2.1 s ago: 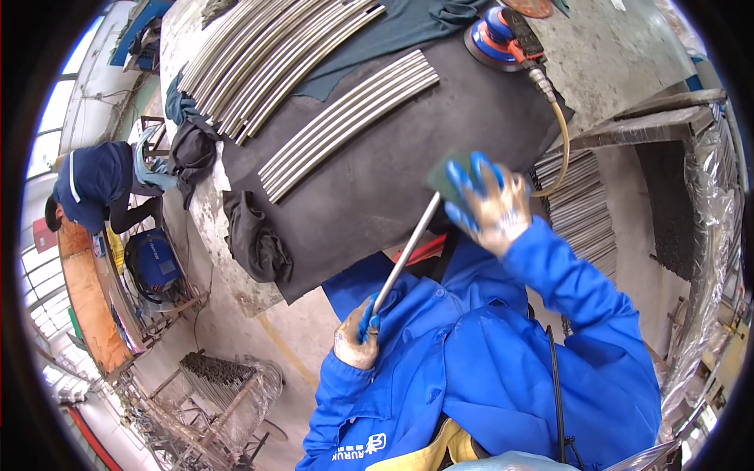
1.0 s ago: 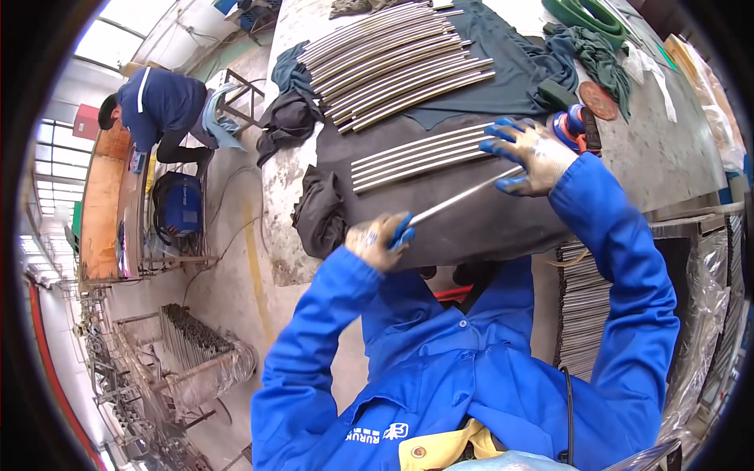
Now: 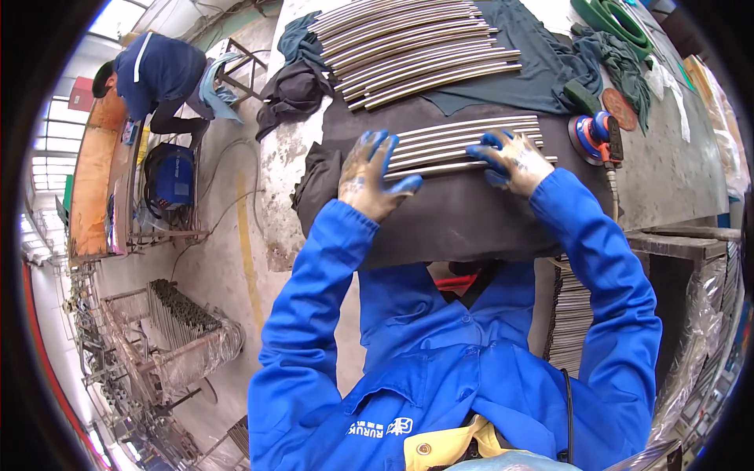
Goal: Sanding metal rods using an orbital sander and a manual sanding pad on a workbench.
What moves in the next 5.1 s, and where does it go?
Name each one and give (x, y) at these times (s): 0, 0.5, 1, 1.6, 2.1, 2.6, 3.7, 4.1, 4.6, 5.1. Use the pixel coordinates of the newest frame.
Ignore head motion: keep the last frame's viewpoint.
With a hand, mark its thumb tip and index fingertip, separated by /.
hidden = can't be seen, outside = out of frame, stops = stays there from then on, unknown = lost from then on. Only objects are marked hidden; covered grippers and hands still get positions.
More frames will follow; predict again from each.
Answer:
single metal rod: (465, 166) (476, 194) (480, 200) (439, 209) stops
bunch of polished metal rods: (459, 140) (469, 173) (473, 177) (439, 187) stops
dark gray wiping rag: (318, 188) (318, 188) (318, 188) (343, 198) (432, 169) (351, 190) (324, 198) (442, 172) (399, 180) (321, 206)
left hand: (409, 172)/(390, 135) (420, 203)/(412, 155) (396, 176)/(386, 152) (359, 196)/(353, 165) (446, 195)/(441, 156) (361, 210)/(348, 172) (338, 212)/(328, 186) (458, 200)/(450, 156) (417, 205)/(406, 166) (335, 228)/(319, 193)
right hand: (498, 175)/(479, 148) (524, 187)/(507, 143) (534, 172)/(536, 132) (517, 197)/(510, 148) unknown

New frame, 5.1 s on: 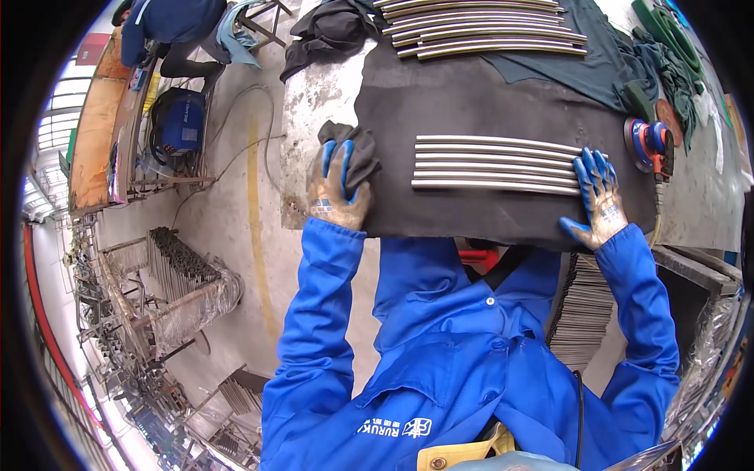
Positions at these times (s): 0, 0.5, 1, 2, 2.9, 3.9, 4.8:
bunch of polished metal rods: (498, 160) (498, 160) (498, 160) (535, 170) (529, 192) (534, 378) hidden
dark gray wiping rag: (351, 159) (565, 172) (411, 163) (374, 101) (374, 101) hidden hidden
left hand: (365, 186)/(352, 144) (562, 212)/(577, 164) (415, 179)/(412, 137) (457, 186)/(473, 132) (438, 170)/(437, 143) (623, 440)/(623, 457) (615, 443)/(623, 457)
right hand: (568, 222)/(575, 160) (569, 236)/(575, 176) (573, 225)/(577, 164) (591, 201)/(587, 159) (569, 186)/(570, 179) (507, 369)/(503, 369) (538, 358)/(536, 360)

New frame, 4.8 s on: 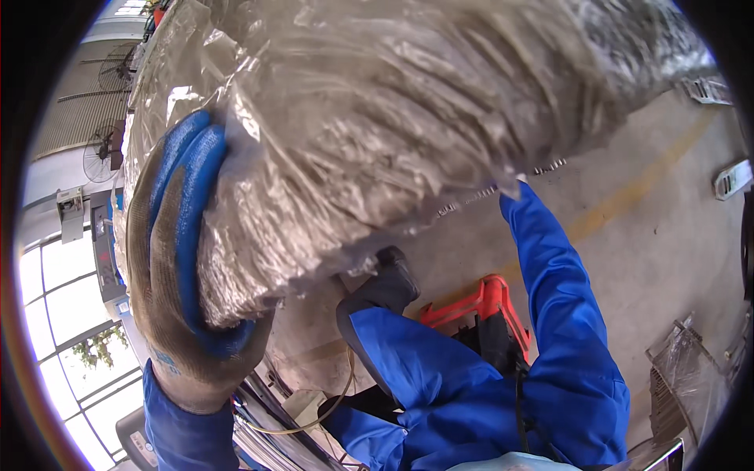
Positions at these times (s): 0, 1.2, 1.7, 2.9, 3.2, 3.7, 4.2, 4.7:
left hand: (293, 269)/(219, 148) (233, 263)/(206, 159) (235, 270)/(204, 178) (238, 274)/(195, 185) (234, 275)/(191, 189) (241, 261)/(206, 169) (323, 457)/(298, 448) outside
right hand: (500, 174)/(506, 168) (479, 211)/(466, 182) (493, 203)/(480, 187) (502, 219)/(498, 204) (516, 240)/(510, 223) (535, 288)/(520, 265) (344, 406)/(326, 394) (308, 376)/(311, 371)

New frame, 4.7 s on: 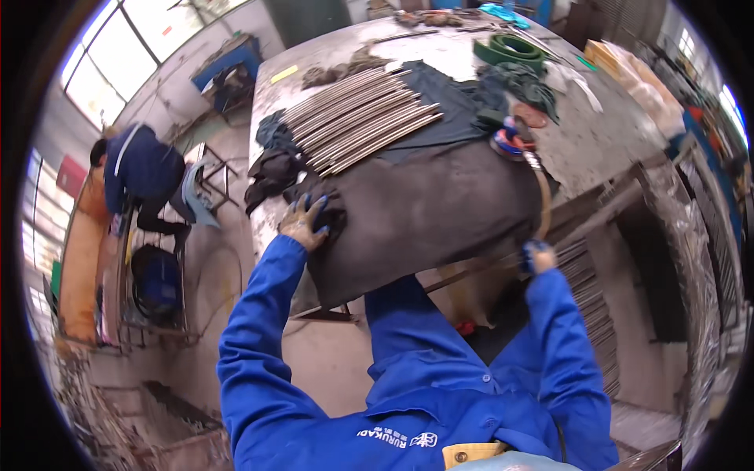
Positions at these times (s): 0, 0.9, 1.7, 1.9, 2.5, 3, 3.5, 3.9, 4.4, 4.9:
dark gray wiping rag: (320, 208) (291, 193) hidden hidden (294, 210) stops
bunch of dull metal rods: hidden hidden (380, 122) (373, 127) (436, 192) (420, 202) (422, 199) (421, 205) stops
left hand: (326, 229)/(325, 196) (344, 192)/(327, 157) (355, 148)/(345, 131) (351, 153)/(346, 141) (397, 223)/(389, 192) (392, 237)/(370, 199) (393, 232)/(381, 192) (370, 229)/(354, 205) (376, 235)/(363, 206) (380, 242)/(366, 206)
right hand: (523, 247)/(521, 248) (580, 253)/(590, 252) (428, 115)/(410, 99) (423, 115)/(408, 107) (485, 181)/(469, 161) (468, 190)/(448, 158) (463, 191)/(445, 163) (469, 171)/(462, 156) (472, 174)/(465, 160) (489, 195)/(474, 170)

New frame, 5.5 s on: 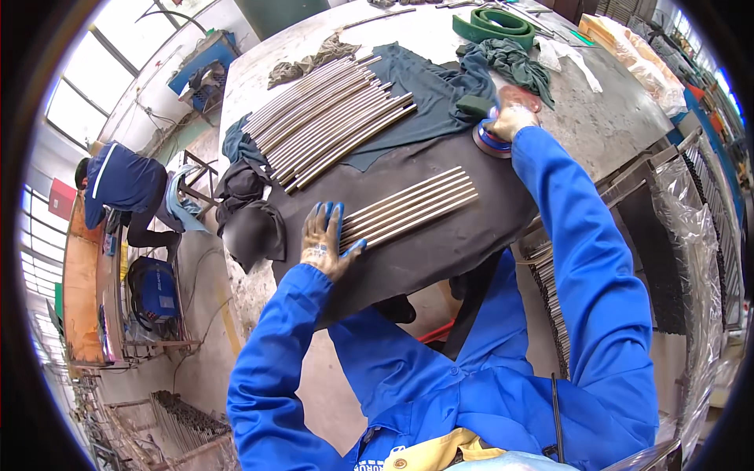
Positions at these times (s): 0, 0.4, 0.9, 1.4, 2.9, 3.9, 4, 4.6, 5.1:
blue and orange orbital sander: (501, 132) (569, 161) (569, 170) (455, 171) (446, 168) (441, 170) (443, 166) (438, 169) (433, 166)
left hand: (358, 243)/(338, 205) (362, 243)/(342, 209) (364, 240)/(343, 206) (367, 238)/(345, 206) (357, 221)/(343, 194) (357, 227)/(346, 197) (356, 223)/(345, 194) (359, 222)/(341, 192) (365, 237)/(349, 204)
right hand: (491, 118)/(502, 106) (587, 146)/(574, 132) (582, 160)/(578, 144) (456, 172)/(447, 136) (451, 171)/(439, 138) (443, 170)/(432, 139) (445, 169)/(433, 138) (439, 167)/(428, 136) (434, 170)/(423, 140)

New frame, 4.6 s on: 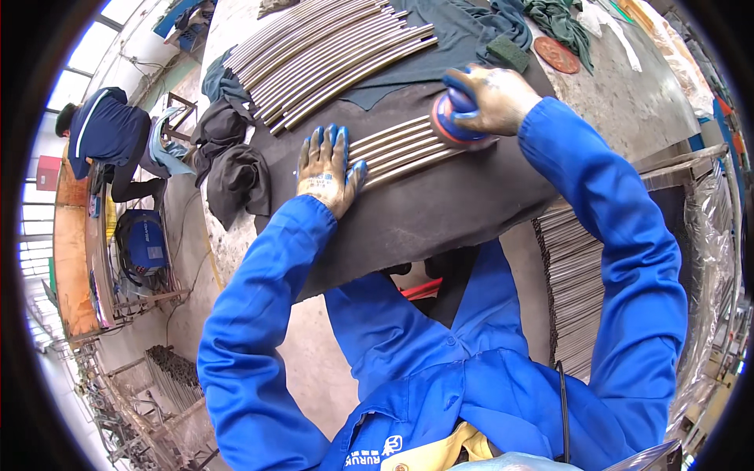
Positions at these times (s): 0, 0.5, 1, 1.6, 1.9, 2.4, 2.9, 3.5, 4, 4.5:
bunch of dull metal rods: (397, 151) (397, 151) (397, 151) (397, 151) (397, 151) (400, 168) (402, 157) (407, 157) stops
blue and orange orbital sander: (463, 117) (458, 113) (470, 120) (429, 118) (440, 113) (451, 138) (455, 129) (490, 129) (557, 130) (523, 119)
left hand: (359, 168)/(340, 132) (366, 187)/(349, 147) (365, 172)/(348, 135) (361, 157)/(343, 124) (367, 168)/(352, 131) (378, 199)/(364, 156) (374, 169)/(357, 132) (379, 177)/(363, 140) (329, 182)/(311, 152) (318, 183)/(300, 154)
right hand: (464, 115)/(454, 76) (458, 117)/(447, 80) (468, 109)/(457, 73) (428, 121)/(417, 84) (439, 119)/(429, 82) (456, 138)/(441, 99) (455, 119)/(443, 82) (493, 126)/(483, 86) (562, 141)/(567, 97) (536, 126)/(533, 81)

